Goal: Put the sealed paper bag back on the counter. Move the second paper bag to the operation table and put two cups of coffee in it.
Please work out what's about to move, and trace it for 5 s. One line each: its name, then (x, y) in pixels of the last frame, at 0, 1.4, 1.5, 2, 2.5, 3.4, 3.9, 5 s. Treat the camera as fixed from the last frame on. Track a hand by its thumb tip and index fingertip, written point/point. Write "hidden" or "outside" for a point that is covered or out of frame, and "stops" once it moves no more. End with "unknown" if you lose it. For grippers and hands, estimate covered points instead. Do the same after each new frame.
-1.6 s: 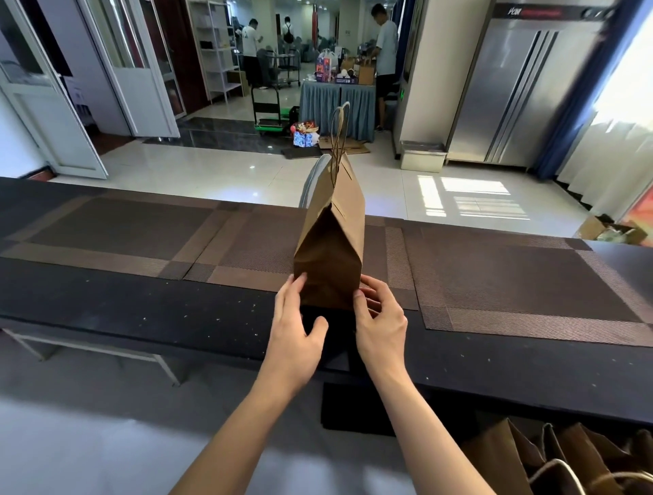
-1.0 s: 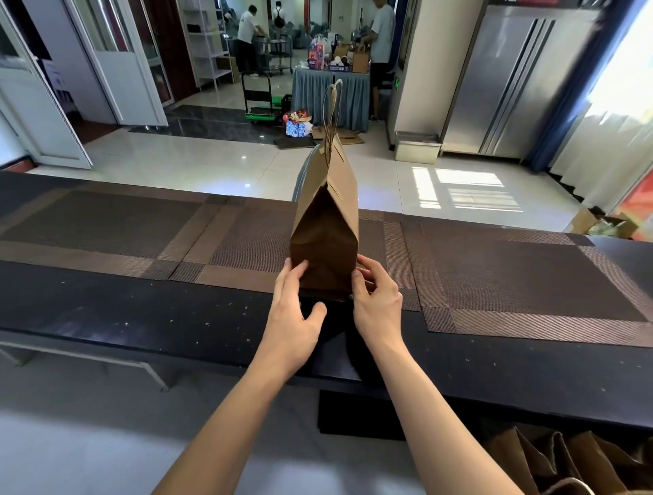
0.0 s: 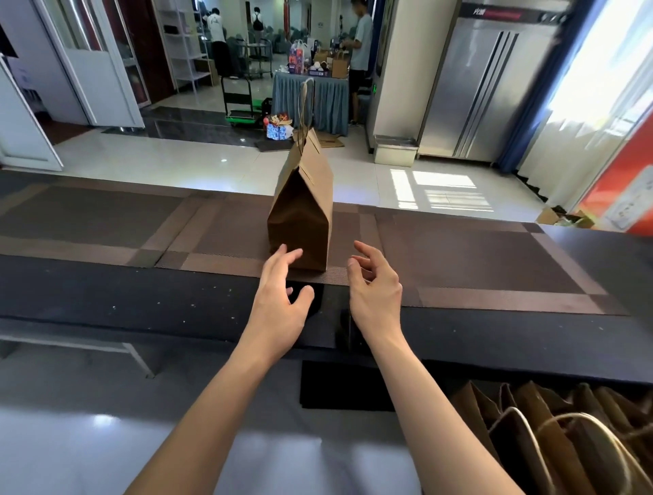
left hand: (308, 285)/(302, 249) (454, 431)/(479, 408) (453, 426)/(473, 407) (448, 441)/(436, 472) outside/(434, 457) outside unknown
right hand: (352, 261)/(355, 243) outside outside outside outside unknown

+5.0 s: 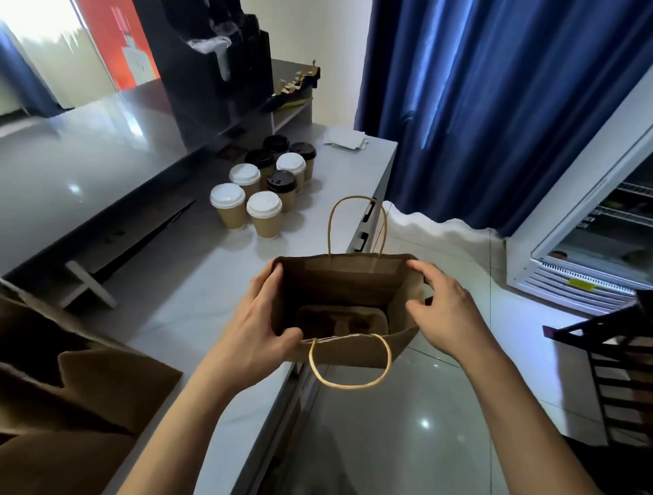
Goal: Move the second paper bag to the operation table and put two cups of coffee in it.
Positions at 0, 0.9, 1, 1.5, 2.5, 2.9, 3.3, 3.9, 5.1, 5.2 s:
open brown paper bag: (347, 311) (403, 208) (408, 199) (395, 178) (348, 150) (348, 149) (347, 152) (348, 147) (354, 146) (355, 145)
paper coffee cup with black lid: (303, 159) (303, 159) (303, 159) (303, 159) (303, 159) (303, 159) (303, 159) (304, 152) (359, 83) (364, 82)
left hand: (298, 327)/(282, 258) (380, 214)/(356, 176) (388, 206)/(361, 171) (377, 190)/(352, 159) (350, 163)/(312, 149) (348, 169)/(311, 154) (348, 168)/(311, 152) (350, 161)/(310, 152) (353, 156)/(308, 150) (354, 155)/(309, 151)
right hand: (410, 298)/(411, 256) (438, 200)/(435, 174) (440, 191)/(436, 167) (418, 168)/(412, 147) (352, 137)/(337, 126) (339, 126)/(338, 127) (316, 134)/(308, 124) (310, 158)/(299, 141) (378, 74)/(350, 60) (382, 71)/(353, 57)

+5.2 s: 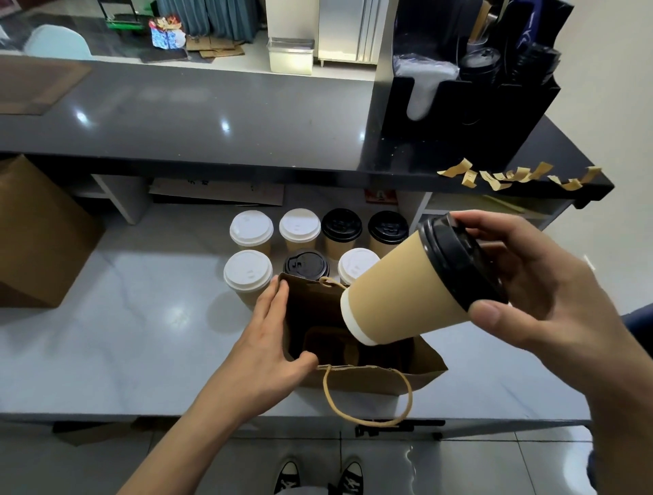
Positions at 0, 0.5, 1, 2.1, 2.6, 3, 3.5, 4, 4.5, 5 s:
open brown paper bag: (357, 344) (351, 343) (358, 349) (361, 346) (371, 341) (372, 335) (371, 333) stops
paper coffee cup with black lid: (423, 283) (402, 311) (346, 334) (322, 347) (339, 346) stops
paper coffee cup with black lid: (388, 232) (388, 232) (388, 232) (388, 232) (388, 232) (388, 232) (388, 232) (384, 231) (393, 235) (442, 243)
left hand: (313, 353)/(289, 273) (315, 357)/(289, 275) (317, 363)/(293, 280) (320, 361)/(296, 278) (323, 354)/(297, 274) (325, 344)/(298, 268) (323, 348)/(295, 271) (322, 350)/(294, 274) (326, 355)/(297, 276) (324, 347)/(299, 273)
right hand: (480, 309)/(462, 218) (421, 364)/(406, 255) (357, 366)/(324, 298) (330, 363)/(307, 323) (360, 319)/(345, 288) (427, 264)/(420, 259) (394, 240)/(401, 222) (370, 241)/(396, 211) (381, 242)/(411, 210) (433, 250)/(466, 214)

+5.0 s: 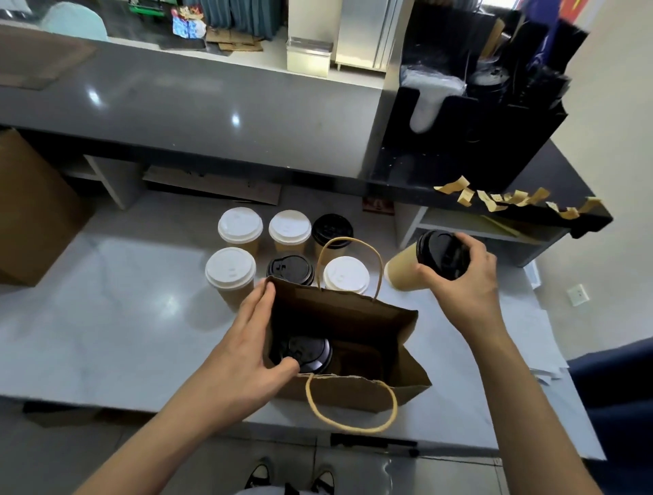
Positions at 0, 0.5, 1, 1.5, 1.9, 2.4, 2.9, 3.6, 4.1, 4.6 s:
open brown paper bag: (342, 344) (339, 349) (331, 354) (331, 353) (340, 354) (341, 360) (339, 364) (357, 387) (430, 377) (495, 320)
paper coffee cup with black lid: (428, 260) (460, 287) (338, 324) (380, 345) (369, 352) (370, 360) (366, 363) (415, 397) stops
left hand: (293, 358)/(276, 277) (294, 360)/(276, 275) (294, 361)/(271, 277) (291, 368)/(273, 280) (293, 372)/(276, 283) (295, 374)/(283, 284) (300, 368)/(280, 284) (317, 386)/(305, 295) (388, 381)/(375, 293) (439, 326)/(416, 258)
right hand: (418, 266)/(456, 233) (494, 297)/(513, 252) (344, 346)/(365, 279) (371, 377)/(374, 307) (373, 373)/(367, 318) (377, 373)/(372, 338) (364, 377)/(364, 338) (444, 374)/(450, 346) (509, 365)/(506, 338) (533, 301)/(525, 281)

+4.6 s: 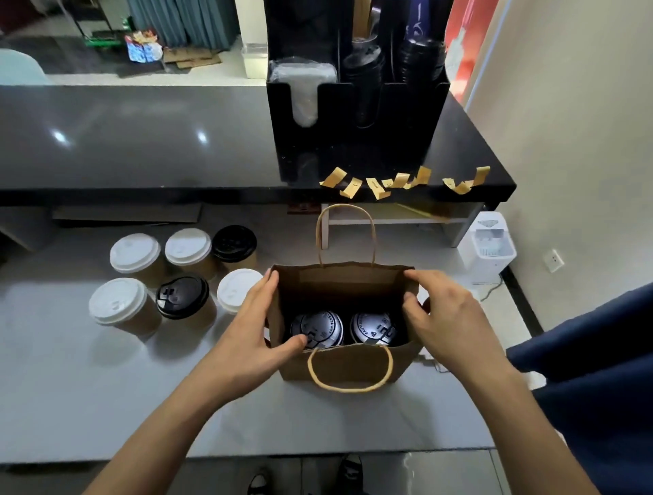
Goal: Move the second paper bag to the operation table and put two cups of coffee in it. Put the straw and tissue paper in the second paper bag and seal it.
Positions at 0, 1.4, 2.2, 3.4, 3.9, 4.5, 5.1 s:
open brown paper bag: (345, 324) (340, 289) stops
left hand: (302, 336)/(277, 266) (302, 225)/(303, 180) outside (301, 15)/outside (297, 12)/outside outside outside
right hand: (410, 292)/(407, 271) (401, 205)/(398, 185) outside outside outside outside outside

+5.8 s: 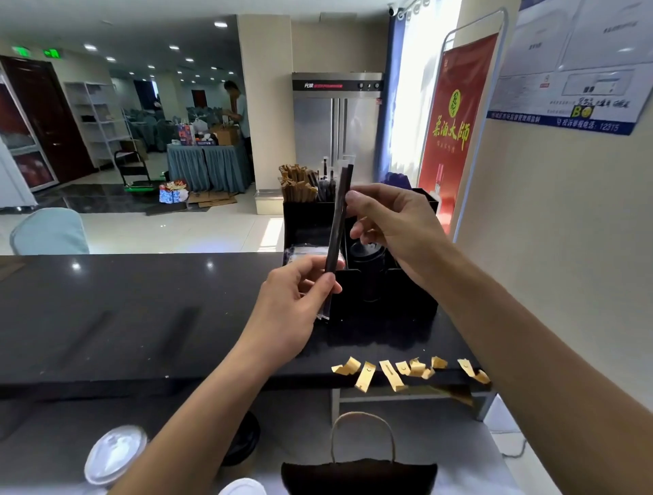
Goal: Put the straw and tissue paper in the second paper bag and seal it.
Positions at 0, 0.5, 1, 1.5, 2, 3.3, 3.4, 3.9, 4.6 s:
open brown paper bag: (359, 480) (359, 480) (359, 480) (359, 480) outside outside outside outside outside
wrapped black straws: (336, 238) (367, 298) (387, 385) (388, 450) (334, 494) hidden hidden hidden hidden
left hand: (331, 277)/(342, 261) (352, 347)/(370, 338) (355, 437)/(376, 413) (318, 494)/(326, 474) outside/(306, 441) outside/(305, 446) outside/(305, 447) outside/(306, 450) outside/(309, 456)
right hand: (350, 201)/(344, 197) (376, 296)/(361, 286) (391, 388)/(384, 377) (393, 468)/(384, 446) outside/(343, 494) (463, 493)/(456, 494) outside outside outside

